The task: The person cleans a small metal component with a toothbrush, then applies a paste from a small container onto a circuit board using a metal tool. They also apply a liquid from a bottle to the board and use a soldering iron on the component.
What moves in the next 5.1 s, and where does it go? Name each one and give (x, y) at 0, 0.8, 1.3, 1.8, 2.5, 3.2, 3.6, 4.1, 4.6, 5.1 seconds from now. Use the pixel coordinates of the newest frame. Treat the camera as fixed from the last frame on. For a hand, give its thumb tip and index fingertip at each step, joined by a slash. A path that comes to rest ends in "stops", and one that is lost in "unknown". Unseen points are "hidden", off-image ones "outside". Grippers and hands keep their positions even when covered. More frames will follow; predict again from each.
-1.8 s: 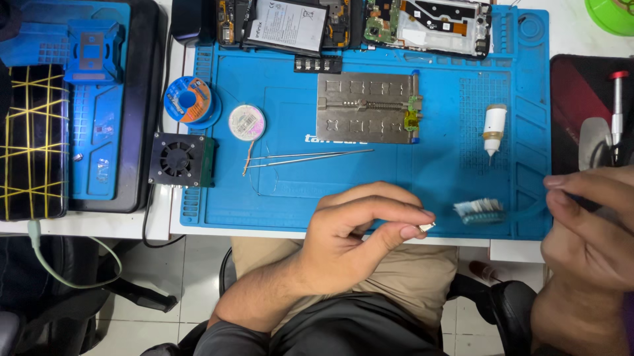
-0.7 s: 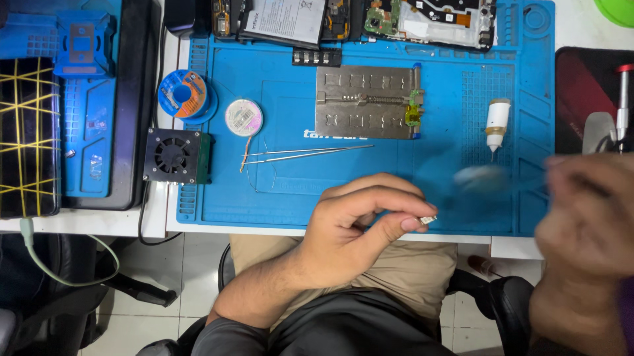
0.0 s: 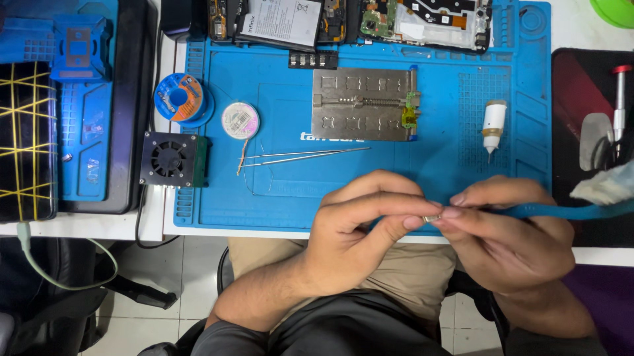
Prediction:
blue toothbrush: (565, 212) (571, 203) (571, 198) (573, 194) (488, 208) (466, 187) (478, 196) (485, 199) (472, 203) (470, 202)
small metal connector: (432, 219) (431, 218) (430, 217) (429, 215) (409, 180) (396, 174) (408, 185) (409, 179) (411, 177) (405, 183)
left hand: (416, 220)/(426, 213) (415, 216)/(426, 214) (415, 215)/(426, 213) (415, 215)/(424, 213) (392, 193)/(400, 187) (384, 187)/(388, 179) (400, 198)/(410, 184) (397, 190)/(407, 183) (400, 189)/(408, 178) (397, 195)/(398, 166)
right hand: (432, 215)/(449, 208) (432, 216)/(451, 207) (430, 213)/(451, 207) (430, 215)/(450, 206) (492, 204)/(496, 191) (478, 180)/(478, 171) (496, 185)/(489, 187) (507, 180)/(492, 193) (484, 184)/(480, 193) (488, 184)/(475, 192)

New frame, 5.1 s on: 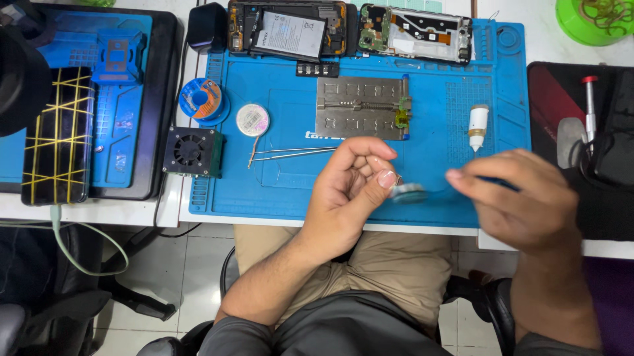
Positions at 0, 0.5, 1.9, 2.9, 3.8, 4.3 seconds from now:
blue toothbrush: (454, 188) (544, 111) hidden hidden hidden (530, 136)
small metal connector: (398, 179) (372, 166) (434, 112) stops
long metal tweezers: (302, 151) (302, 151) (298, 123) (517, 60) (484, 97) (492, 129)
metal holder with circuit board: (363, 108) (363, 108) (363, 108) (365, 119) (340, 158) (340, 158)
left hand: (390, 178)/(390, 154) (368, 166)/(379, 159) (294, 142)/(292, 132) (385, 93)/(383, 92) unknown
right hand: (468, 173)/(456, 177) (545, 126)/(550, 103) (433, 102)/(433, 92) (523, 51)/(511, 54) (477, 112)/(490, 99) (456, 97)/(462, 69)

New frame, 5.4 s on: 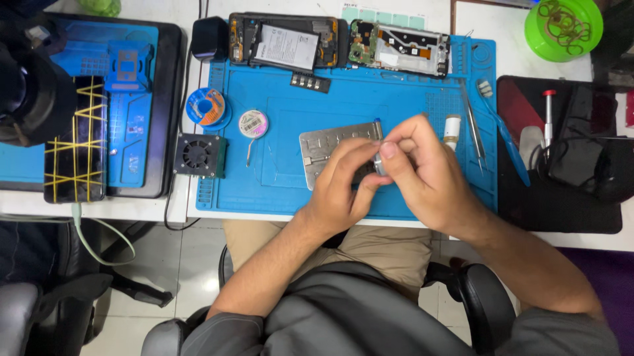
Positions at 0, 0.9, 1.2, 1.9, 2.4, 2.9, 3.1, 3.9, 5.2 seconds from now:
small grey paste jar: (379, 163) (389, 152) (390, 153) (384, 149) (386, 156) (397, 155) (397, 156) (391, 151) (382, 147)
white jar lid: (384, 161) (395, 150) (396, 154) (391, 151) (393, 158) (406, 157) (406, 156) (400, 149) (389, 144)
left hand: (385, 176)/(373, 146) (384, 148)/(394, 158) (382, 143)/(396, 164) (371, 150)/(393, 143) (381, 158)/(390, 140) (393, 173)/(393, 140) (394, 173)/(392, 142) (386, 161)/(386, 131) (379, 163)/(378, 135)
right hand: (387, 152)/(389, 149) (402, 144)/(405, 139) (397, 142)/(406, 142) (373, 171)/(393, 141) (389, 175)/(394, 144) (410, 170)/(408, 143) (411, 168)/(410, 142) (403, 167)/(401, 148) (392, 161)/(387, 138)

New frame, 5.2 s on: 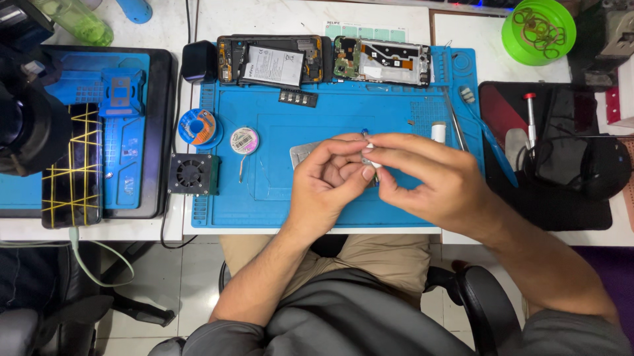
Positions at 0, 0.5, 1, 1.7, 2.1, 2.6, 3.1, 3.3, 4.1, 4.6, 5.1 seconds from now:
small grey paste jar: (368, 158) (373, 164) (377, 166) (380, 168) (380, 169) (371, 157) (377, 162) (380, 167) (379, 171) (379, 167) (374, 164)
white jar lid: (373, 155) (378, 159) (382, 160) (385, 160) (384, 160) (375, 146) (385, 156) (389, 163) (388, 165) hidden hidden
left hand: (367, 173)/(364, 146) (377, 181)/(366, 152) (379, 182)/(369, 157) (381, 182)/(374, 158) (380, 184)/(377, 158) (369, 163)/(364, 141) (373, 171)/(371, 146) (374, 174)/(375, 151) (370, 180)/(379, 154) (382, 178)/(373, 150) (364, 157)/(380, 166)
right hand: (378, 171)/(370, 149) (386, 175)/(380, 150) (394, 175)/(383, 145) (393, 173)/(384, 150) (393, 169)/(383, 147) (381, 152)/(369, 143) (390, 169)/(383, 145) (392, 173)/(388, 153) (391, 172)/(390, 158) (385, 155)/(382, 153) (380, 159)/(388, 154)

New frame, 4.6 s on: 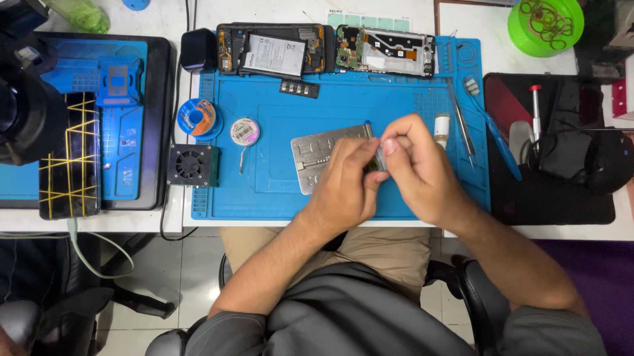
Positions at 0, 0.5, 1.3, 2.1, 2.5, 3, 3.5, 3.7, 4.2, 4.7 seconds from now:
small grey paste jar: (380, 158) (376, 156) (361, 172) (389, 160) (380, 159) (369, 166) (384, 166) (383, 165) (376, 159) (372, 153)
white jar lid: hidden hidden (366, 174) hidden hidden (379, 165) (394, 167) (391, 166) (382, 153) (378, 146)
left hand: (384, 170)/(376, 141) (366, 148)/(381, 157) (354, 153)/(370, 176) (396, 169)/(387, 145) (378, 165)/(374, 151) (360, 152)/(373, 143) (382, 183)/(382, 150) (381, 181)/(382, 149) (376, 167)/(372, 140) (372, 165)/(369, 138)
right hand: (387, 146)/(384, 144) (382, 150)/(390, 146) (365, 195)/(380, 162) (401, 148)/(393, 152) (386, 159)/(387, 156) (372, 165)/(383, 150) (395, 174)/(390, 152) (394, 177)/(389, 154) (384, 166)/(382, 150) (379, 162)/(376, 148)

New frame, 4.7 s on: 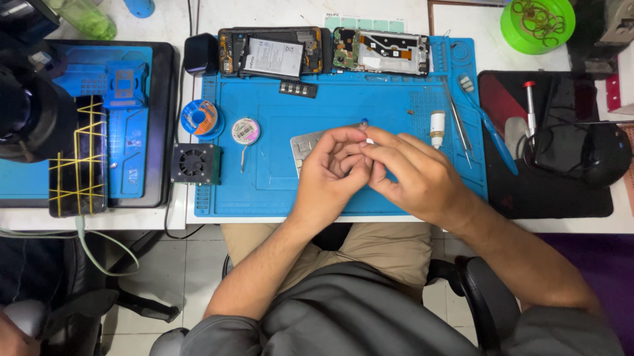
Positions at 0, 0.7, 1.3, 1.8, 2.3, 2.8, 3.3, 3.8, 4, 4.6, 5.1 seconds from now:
long metal tweezers: (458, 119) (458, 119) (458, 119) (458, 119) (447, 118) (465, 92) (448, 114) (439, 100) (432, 67) (452, 56) (427, 67)
metal holder with circuit board: (308, 149) (308, 149) (308, 149) (308, 149) (308, 149) (338, 150) (346, 167) stops
small grey paste jar: (367, 150) (364, 161) (359, 161) (303, 153) (306, 140) (334, 150) (342, 160) (340, 119) (340, 119) (340, 119) (348, 102)
white jar lid: (371, 142) (370, 162) (335, 123) (314, 99) (303, 102) stops
left hand: (367, 163)/(364, 136) (358, 165)/(366, 143) (352, 158)/(368, 149) (302, 171)/(295, 134) (307, 161)/(313, 125) (337, 165)/(341, 134) (344, 178)/(345, 146) (354, 129)/(354, 97) (361, 97)/(355, 93) (344, 86)/(340, 84) (349, 117)/(354, 87)
right hand: (373, 159)/(369, 145) (379, 165)/(362, 146) (372, 164)/(361, 142) (320, 116)/(309, 91) (445, 115)/(452, 98) (475, 111)/(470, 92) (414, 144)/(428, 122) (407, 117)/(414, 103) (398, 90)/(403, 80) (427, 70)/(433, 68) (391, 95)/(400, 88)

